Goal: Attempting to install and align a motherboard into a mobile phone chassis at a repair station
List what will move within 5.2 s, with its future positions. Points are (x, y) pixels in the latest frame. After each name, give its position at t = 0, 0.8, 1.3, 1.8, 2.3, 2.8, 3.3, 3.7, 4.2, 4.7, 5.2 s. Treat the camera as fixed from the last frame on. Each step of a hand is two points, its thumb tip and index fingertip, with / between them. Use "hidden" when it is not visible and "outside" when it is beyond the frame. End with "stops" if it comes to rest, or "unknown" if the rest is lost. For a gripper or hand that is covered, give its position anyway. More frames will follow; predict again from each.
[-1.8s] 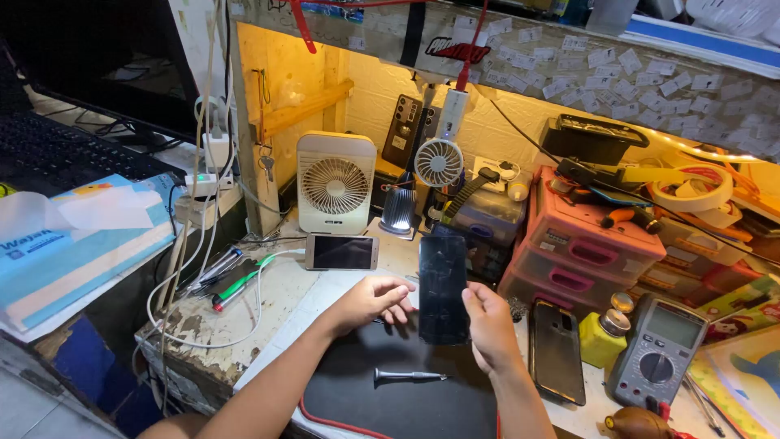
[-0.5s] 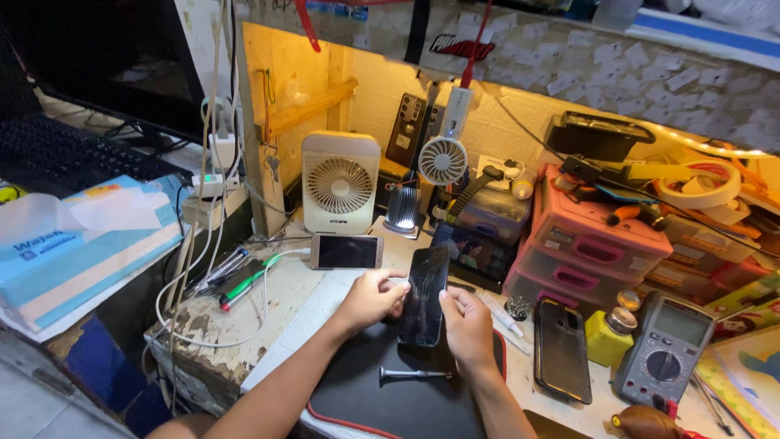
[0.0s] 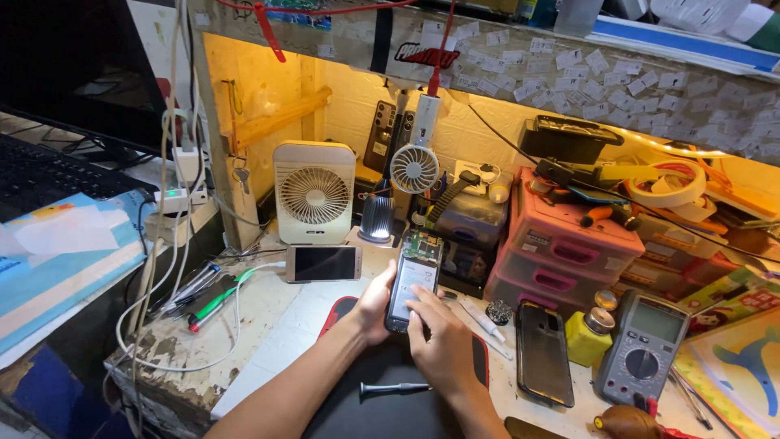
opened smartphone: (414, 280) (421, 327) (414, 341) (408, 327) (405, 316) (402, 311) (378, 291) (384, 303) (416, 383) (449, 392) (409, 378)
silver precision screwdriver: (395, 388) (395, 388) (395, 388) (395, 388) (395, 388) (395, 388) (386, 384) (396, 368) (512, 288) (536, 279) (498, 286)
left hand: (394, 258)/(438, 276) (416, 291)/(449, 322) (424, 301)/(444, 324) (417, 282)/(432, 295) (408, 273)/(421, 289) (406, 270)/(419, 282) (387, 289)/(389, 266) (389, 305)/(395, 277) (431, 375)/(434, 360) (447, 422)/(483, 358) (450, 344)/(454, 334)
right hand: (414, 316)/(403, 303) (456, 290)/(446, 289) (443, 295)/(436, 301) (444, 298)/(445, 286) (430, 305)/(429, 298) (437, 303)/(435, 290) (400, 397)/(403, 383) (404, 388)/(410, 392) (506, 284)/(503, 284) (514, 280)/(521, 285) (488, 286)/(530, 259)

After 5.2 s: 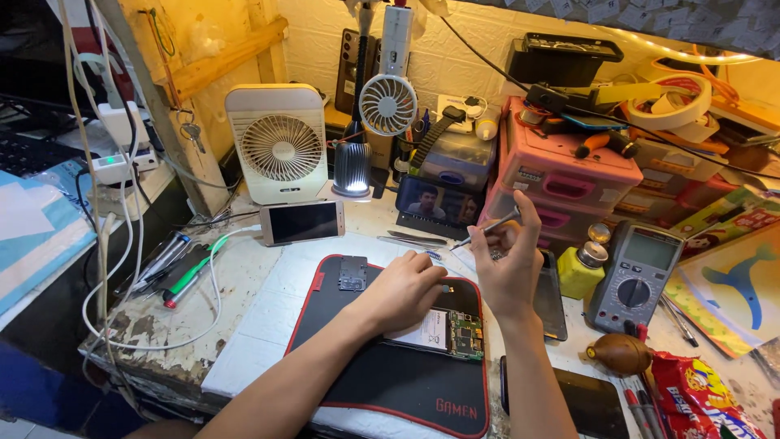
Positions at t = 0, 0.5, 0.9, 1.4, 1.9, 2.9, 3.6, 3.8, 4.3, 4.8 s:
silver precision screwdriver: (487, 228) (370, 289) (338, 297) (339, 295) (371, 300) (345, 289) (351, 292) hidden hidden hidden
left hand: (441, 290)/(444, 279) (366, 234)/(368, 238) (365, 235)/(367, 239) (364, 236)/(368, 242) (364, 240)/(368, 247) (379, 298)/(373, 301) (340, 242)/(338, 256) (338, 113)/(349, 115) (418, 39)/(394, 46) (431, 46)/(409, 30)
right hand: (477, 228)/(522, 194) (383, 291)/(403, 254) (379, 300)/(384, 277) (372, 297)/(381, 281) (372, 311)/(377, 290) (389, 306)/(384, 293) (381, 303)/(376, 286) (380, 302)/(372, 287) (387, 302)/(380, 285) (386, 301)/(380, 283)

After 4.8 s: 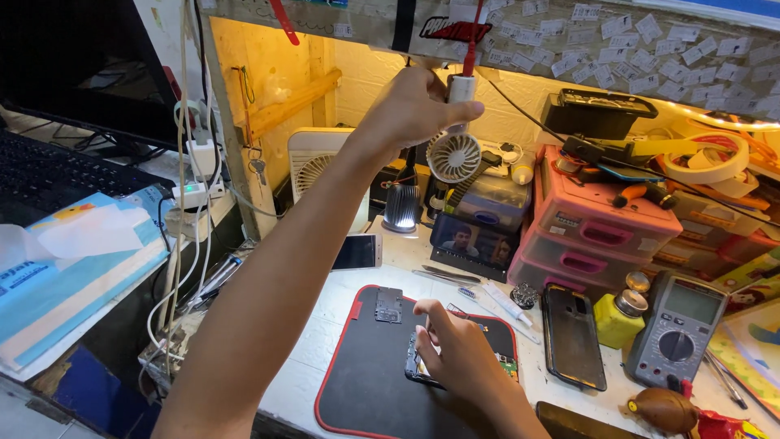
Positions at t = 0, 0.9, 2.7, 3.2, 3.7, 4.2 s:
left hand: (483, 108)/(463, 92) (482, 107)/(447, 109) unknown

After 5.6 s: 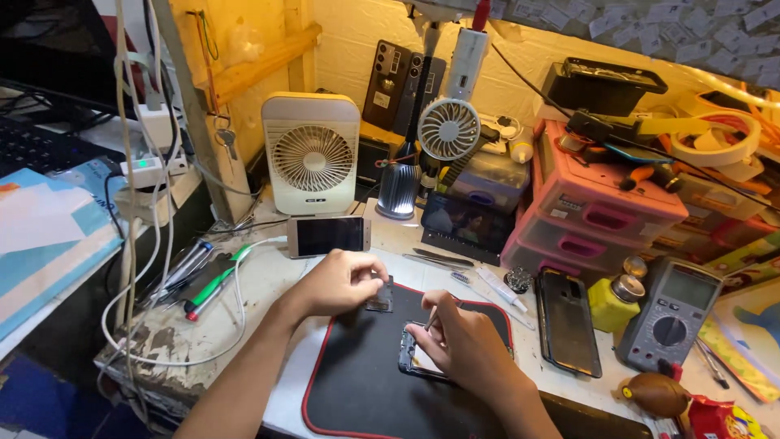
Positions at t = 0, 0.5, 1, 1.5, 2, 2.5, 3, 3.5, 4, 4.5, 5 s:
small black motherboard cover plate: (380, 296) (391, 299) (378, 295) (367, 256) (394, 265) (398, 272) stops
left hand: (380, 288)/(386, 290) (396, 306)/(404, 301) (388, 303)/(390, 282) (354, 248)/(346, 262) (377, 257)/(371, 271) (381, 269)/(385, 276) (408, 332)/(420, 337) (413, 342)/(415, 338) (400, 334)/(403, 335) (383, 285)/(376, 297) (384, 286)/(375, 300)
right hand: (412, 335)/(428, 310) (409, 330)/(419, 318) (415, 329)/(422, 311) (416, 328)/(422, 310) (413, 329)/(419, 309) (417, 324)/(413, 312) (419, 324)/(419, 314) (421, 328)/(417, 313) (428, 322)/(431, 310) stops

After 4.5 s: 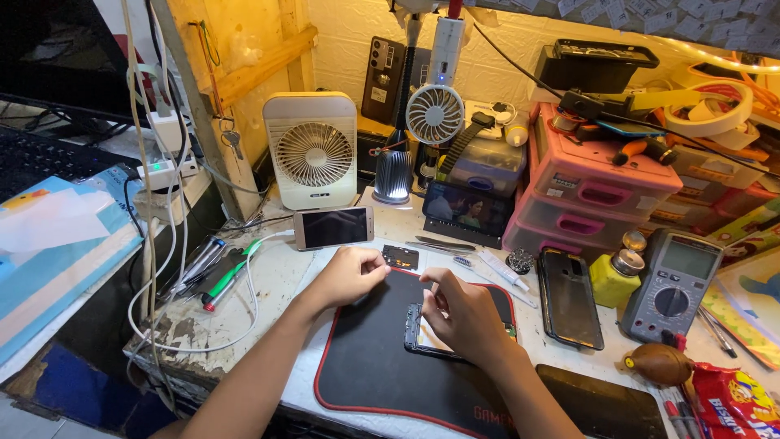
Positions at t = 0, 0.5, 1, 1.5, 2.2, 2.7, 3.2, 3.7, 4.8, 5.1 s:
silver precision screwdriver: (433, 293) (430, 294) (429, 294) (426, 298) (422, 304) (434, 295) (427, 303) (425, 306) (424, 297) (425, 297)
left hand: (386, 269)/(380, 281) (386, 270)/(379, 284) (380, 274)/(364, 284) (378, 273)/(364, 285) (380, 272)/(365, 285) (379, 271)/(364, 286) (378, 272)/(364, 285) (380, 273)/(365, 286) (414, 310)/(423, 303) (411, 313)/(419, 309)
right hand: (428, 299)/(424, 283) (426, 300)/(422, 285) (417, 305)/(424, 288) (421, 311)/(425, 294) (424, 305)/(425, 295) (416, 307)/(431, 288) (436, 317)/(426, 298) (422, 316)/(422, 297) stops

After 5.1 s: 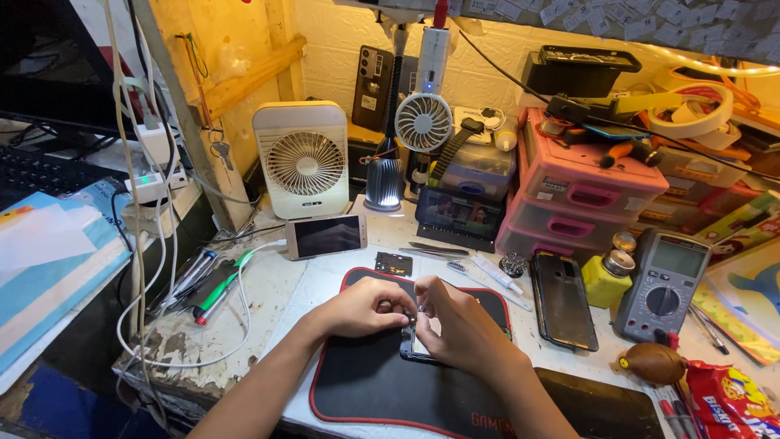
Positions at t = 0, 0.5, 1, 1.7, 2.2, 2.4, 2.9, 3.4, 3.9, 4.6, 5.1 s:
silver precision screwdriver: (419, 304) (426, 302) (433, 294) (423, 295) (424, 295) (426, 294) (416, 302) (427, 297) (428, 295) (436, 304) (422, 299)
left hand: (405, 321)/(414, 316) (409, 329)/(410, 323) (386, 285)/(371, 292) (382, 282)/(365, 294) (379, 276)/(362, 291) (378, 271)/(358, 289) (378, 264)/(349, 284) (380, 267)/(352, 285) (382, 268)/(352, 286) (405, 310)/(398, 301) (408, 309)/(405, 310)
right hand: (418, 320)/(419, 299) (419, 317)/(427, 297) (421, 306)/(429, 286) (415, 304)/(422, 288) (407, 307)/(418, 285) (412, 304)/(419, 285) (417, 301)/(417, 294) (417, 300)/(425, 286) (426, 299)/(425, 287) (433, 299)/(430, 289) (429, 299)/(429, 294)

